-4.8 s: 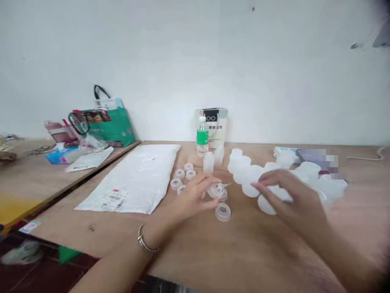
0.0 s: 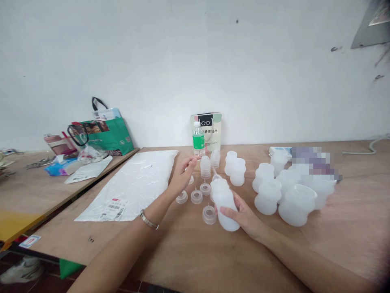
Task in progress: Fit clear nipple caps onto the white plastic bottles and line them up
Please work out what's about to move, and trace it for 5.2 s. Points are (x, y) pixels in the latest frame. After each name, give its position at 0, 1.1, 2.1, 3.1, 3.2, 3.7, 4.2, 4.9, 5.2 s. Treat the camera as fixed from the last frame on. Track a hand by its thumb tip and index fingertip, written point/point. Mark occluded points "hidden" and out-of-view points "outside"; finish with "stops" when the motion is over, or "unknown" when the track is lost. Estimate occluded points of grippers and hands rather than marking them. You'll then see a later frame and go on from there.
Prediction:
white plastic bottle: (226, 207) (224, 204) (186, 143) (190, 160) stops
white plastic bottle: (238, 172) (238, 172) (238, 172) (238, 172) (238, 172) (218, 145) (206, 203) (211, 205) (199, 188)
clear nipple cap: (218, 183) (217, 180) (179, 132) (191, 150) stops
clear nipple cap: hidden hidden (216, 196) (215, 195) (216, 196) (220, 192) (224, 184) (230, 185) (207, 166)
clear dome cover: hidden (216, 176) (177, 131) (191, 147) stops
left hand: (195, 159)/(202, 158) (223, 194)/(218, 167) (191, 146)/(174, 124) (241, 168)/(233, 155) (248, 171)/(235, 161) (227, 150)/(215, 140) (215, 197)/(217, 197) (220, 204)/(220, 192) (206, 184)/(206, 175)
right hand: (218, 208)/(215, 194) (218, 205)/(218, 191) (218, 200)/(223, 184) (216, 199)/(215, 191) (216, 198)/(215, 192) (218, 196)/(221, 189) (230, 184)/(222, 178) (229, 193)/(229, 182) (252, 182)/(239, 171)

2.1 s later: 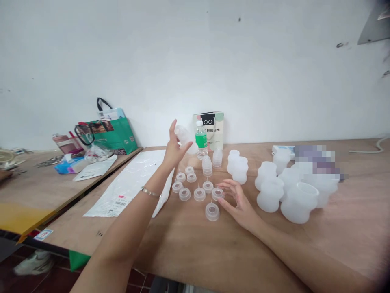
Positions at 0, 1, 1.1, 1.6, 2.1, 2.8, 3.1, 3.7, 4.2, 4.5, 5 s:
white plastic bottle: (188, 142) (193, 159) stops
white plastic bottle: (240, 170) (240, 170) (239, 171) (220, 144) (209, 200) (214, 202) (202, 186) (215, 199) (223, 210) (241, 198) (241, 201)
clear nipple cap: (181, 132) (194, 149) stops
clear nipple cap: (218, 194) (217, 193) (217, 194) (221, 190) (226, 182) (231, 183) (208, 165) (230, 181) (238, 190) (255, 176) (241, 179)
clear dome cover: (180, 130) (193, 147) stops
left hand: (193, 145)/(176, 124) (242, 166)/(235, 154) (249, 170)/(237, 159) (228, 149)/(217, 139) (217, 195)/(219, 194) (222, 201)/(222, 189) (208, 182)/(208, 173) (223, 200)/(220, 189) (235, 219)/(226, 200) (196, 176)/(200, 172) (198, 169)/(198, 164)
right hand: (220, 198)/(224, 183) (218, 197)/(217, 189) (218, 197)/(217, 190) (220, 194)/(223, 187) (231, 182)/(224, 176) (230, 191)/(230, 180) (252, 180)/(240, 170) (232, 186)/(226, 178) (231, 196)/(225, 188) (245, 173)/(245, 173) (232, 179)/(237, 181)

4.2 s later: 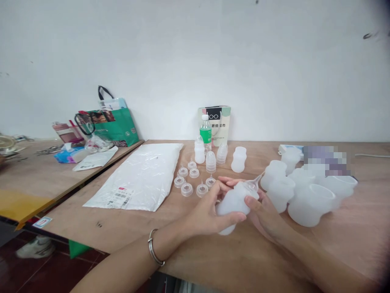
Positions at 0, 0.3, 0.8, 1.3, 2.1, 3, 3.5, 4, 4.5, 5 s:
white plastic bottle: (233, 208) (252, 197) (250, 200) (244, 201) (233, 196) (233, 189) (203, 154) (209, 158) stops
white plastic bottle: (239, 160) (239, 160) (239, 160) (239, 160) (239, 160) (239, 160) (239, 160) (239, 160) (239, 160) (251, 153)
clear nipple cap: (250, 189) (269, 175) (250, 177) (242, 183) (228, 177) (228, 176) (216, 157) (208, 145) stops
clear dome cover: (211, 158) (211, 158) (211, 158) (213, 155) (230, 173) (228, 172) (216, 153) (209, 143) stops
left hand: (246, 219)/(235, 198) (203, 171)/(207, 167) (204, 164)/(204, 159) (215, 154)/(212, 150) (232, 183)/(237, 166) (233, 188)/(229, 158) (207, 154)/(205, 137) (213, 158)/(206, 137) (244, 156)/(240, 142) (255, 154)/(255, 141)
right hand: (243, 194)/(234, 186) (258, 170)/(256, 171) (241, 177)/(246, 178) (233, 186)/(239, 183) (221, 196)/(231, 184) (223, 198)/(238, 179) (226, 194)/(233, 182) (226, 194)/(231, 183) (217, 214)/(220, 203) (215, 213)/(214, 204)

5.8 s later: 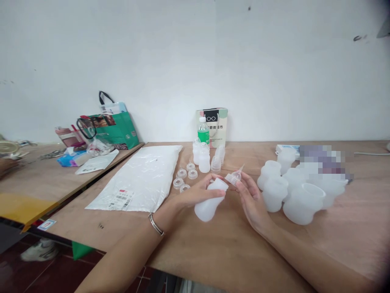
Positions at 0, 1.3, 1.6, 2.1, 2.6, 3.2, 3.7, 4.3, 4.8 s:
white plastic bottle: (210, 201) (217, 200) (217, 201) (219, 208) (228, 204) (233, 197) (239, 203) (238, 203) (233, 205)
clear nipple cap: (233, 178) (220, 179) (220, 180) (225, 185) (240, 180) (247, 177) (244, 180) (237, 180) (228, 184)
clear dome cover: hidden hidden hidden hidden hidden hidden hidden (229, 158) (226, 179)
left hand: (225, 192)/(225, 181) (228, 194)/(216, 172) (229, 196)/(216, 171) (228, 198)/(218, 172) (234, 201)/(230, 184) (229, 195)/(226, 175) (224, 160)/(226, 159) (227, 154)/(230, 145) (229, 181)/(235, 172)
right hand: (238, 182)/(236, 172) (238, 190)/(233, 174) (240, 191)/(238, 173) (232, 189)/(226, 182) (238, 184)/(234, 184) (244, 182)/(241, 178) (244, 181)/(242, 182) (233, 184)/(234, 180) (221, 199)/(228, 185)

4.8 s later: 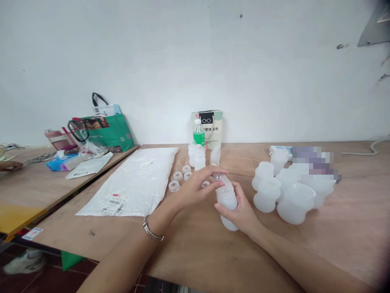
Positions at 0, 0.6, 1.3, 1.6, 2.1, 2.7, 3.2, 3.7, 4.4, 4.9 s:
white plastic bottle: (229, 208) (226, 209) (230, 191) (235, 173) (230, 158) (228, 160) stops
white plastic bottle: (266, 195) (266, 195) (266, 195) (266, 195) (266, 195) (266, 195) (262, 193) (225, 194) (225, 192) (234, 210)
clear nipple cap: (224, 186) (222, 189) (233, 169) (236, 163) (231, 149) stops
clear nipple cap: (205, 187) (205, 187) (205, 187) (205, 187) (205, 187) (205, 187) (205, 187) (205, 179) (214, 178) (217, 182)
clear dome cover: (221, 181) (221, 187) (226, 179) (236, 160) (231, 147) stops
left hand: (223, 183)/(230, 174) (224, 194)/(231, 179) (223, 190)/(229, 171) (210, 178)/(215, 166) (210, 180)/(215, 169) (202, 177)/(213, 173) (209, 182)/(207, 179) (208, 181)/(205, 176) (218, 183)/(217, 177) (214, 187)/(224, 174)
right hand: (216, 201)/(223, 187) (214, 205)/(221, 185) (219, 195)/(227, 184) (226, 178)/(237, 167) (225, 164)/(229, 160) (250, 202)/(248, 190) (257, 187)/(258, 190) (220, 195)/(225, 184) (220, 199)/(225, 189) (231, 199)/(218, 207)

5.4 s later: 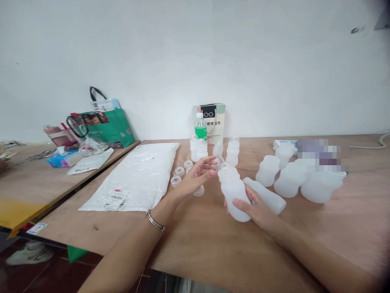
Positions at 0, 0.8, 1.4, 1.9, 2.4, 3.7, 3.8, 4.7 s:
white plastic bottle: (235, 196) (234, 200) (241, 213) (234, 200) (234, 193) (230, 196) (228, 196) (199, 164)
white plastic bottle: (268, 197) (268, 197) (268, 197) (268, 197) (268, 197) (268, 197) (268, 197) (245, 187)
clear nipple cap: (225, 170) (223, 174) (223, 181) (232, 174) (230, 172) (226, 175) (226, 176) (198, 151)
clear dome cover: (216, 164) (216, 164) (216, 164) (216, 164) hidden (225, 171) (226, 172) (198, 147)
left hand: (215, 174)/(220, 159) (223, 182)/(220, 177) (227, 182)/(233, 187) (212, 160)/(222, 153) unknown
right hand: (229, 198)/(223, 187) (227, 202)/(223, 193) (237, 199)/(223, 214) (234, 197)/(222, 195) (226, 194)/(225, 183) (223, 198)/(223, 187) (223, 199)/(225, 185) (235, 185)/(239, 177)

